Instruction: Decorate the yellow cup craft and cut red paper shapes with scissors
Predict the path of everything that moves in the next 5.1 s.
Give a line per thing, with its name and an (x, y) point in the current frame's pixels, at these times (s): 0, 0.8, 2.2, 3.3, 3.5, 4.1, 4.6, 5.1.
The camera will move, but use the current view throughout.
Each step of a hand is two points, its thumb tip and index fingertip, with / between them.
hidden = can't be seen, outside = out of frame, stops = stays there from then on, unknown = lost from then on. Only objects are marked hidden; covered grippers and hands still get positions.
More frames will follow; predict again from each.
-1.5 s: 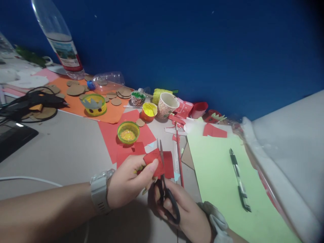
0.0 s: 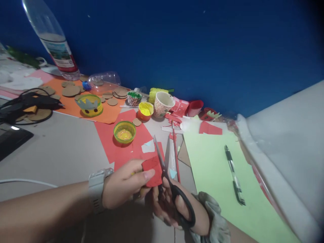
black-handled scissors: (169, 179) (183, 166) (182, 167) (164, 183) stops
small folded red paper piece: (153, 171) (160, 183) (160, 173) (149, 156) stops
left hand: (158, 171)/(147, 195) (164, 176)/(154, 191) (165, 171)/(156, 188) (150, 158)/(147, 182) (150, 159)/(146, 184) stops

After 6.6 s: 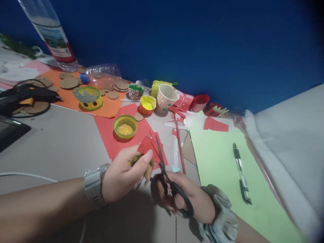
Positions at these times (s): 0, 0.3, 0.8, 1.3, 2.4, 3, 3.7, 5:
small folded red paper piece: (148, 148) (149, 148) (150, 148) (150, 148) (149, 148) (149, 148) (148, 153) (150, 157)
left hand: (152, 151)/(147, 178) (153, 150)/(149, 177) (152, 150)/(146, 177) (153, 150)/(146, 179) (152, 149)/(147, 177) (150, 149)/(146, 174) (154, 153)/(147, 177) (162, 159)/(156, 187)
right hand: (178, 203)/(164, 197) (178, 201)/(164, 198) (178, 199)/(164, 198) (177, 198)/(163, 196) (173, 196)/(164, 194) (172, 197)/(164, 195) (178, 207)/(161, 199) (176, 204)/(160, 195)

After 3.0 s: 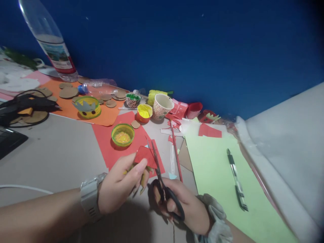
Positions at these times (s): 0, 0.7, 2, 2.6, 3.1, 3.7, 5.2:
small folded red paper piece: (145, 157) (144, 161) (147, 165) (148, 165) (149, 165) (149, 165) (147, 163)
left hand: (146, 157)/(142, 182) (150, 161)/(143, 186) (158, 167)/(152, 196) (157, 165)/(151, 195) (158, 166)/(151, 194) (159, 166)/(152, 195) (154, 162)/(150, 190)
right hand: (168, 206)/(160, 204) (173, 215)/(158, 209) (171, 212)/(157, 204) (172, 210)/(157, 204) (171, 210)/(158, 203) (171, 208)/(157, 202) (168, 203)/(154, 200)

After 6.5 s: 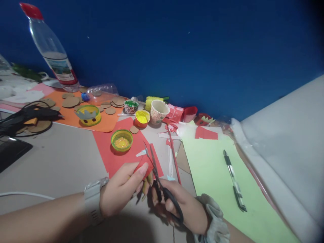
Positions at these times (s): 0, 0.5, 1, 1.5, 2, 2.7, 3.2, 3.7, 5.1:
black-handled scissors: (157, 181) (158, 180) (157, 180) (157, 179) (157, 179) (157, 182) (157, 181) (157, 180) (180, 163)
small folded red paper piece: (145, 165) (145, 164) (144, 164) (144, 164) (144, 164) (143, 166) (143, 166) (144, 165) (157, 180)
left hand: (148, 163)/(143, 190) (148, 162)/(144, 190) (146, 162)/(144, 188) (147, 163)/(143, 188) (146, 162)/(144, 188) (142, 160)/(145, 186) (143, 160)/(145, 186) (143, 161)/(147, 186) (159, 175)/(150, 192)
right hand: (165, 201)/(157, 204) (167, 201)/(157, 204) (166, 201)/(156, 202) (165, 202)/(157, 203) (165, 202)/(157, 203) (164, 204)/(158, 205) (163, 203)/(159, 204) (162, 203)/(158, 205) (166, 172)/(165, 176)

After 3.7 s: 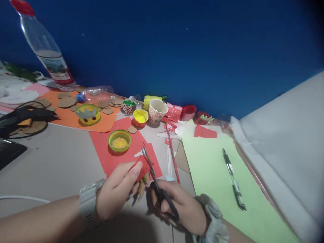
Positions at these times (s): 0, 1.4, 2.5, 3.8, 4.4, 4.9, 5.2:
black-handled scissors: (156, 182) (179, 165) (177, 165) (160, 183) stops
small folded red paper piece: (142, 167) (155, 181) (156, 175) (148, 165) stops
left hand: (141, 162)/(145, 188) (158, 177)/(148, 194) (152, 166)/(144, 192) (149, 165)/(141, 183) stops
right hand: (160, 206)/(157, 208) (164, 173)/(164, 177) (161, 175)/(165, 181) (170, 207)/(152, 202) (171, 207)/(154, 203) (170, 205)/(156, 203) (161, 208)/(154, 205)

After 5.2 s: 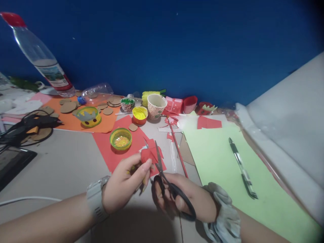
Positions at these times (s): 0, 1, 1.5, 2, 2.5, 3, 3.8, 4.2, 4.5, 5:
right hand: (164, 200)/(159, 198) (172, 198)/(162, 198) (171, 199)/(162, 198) (173, 200)/(161, 200) (171, 200)/(163, 200) (170, 197)/(163, 198) (170, 196)/(164, 198) (170, 195)/(163, 198) stops

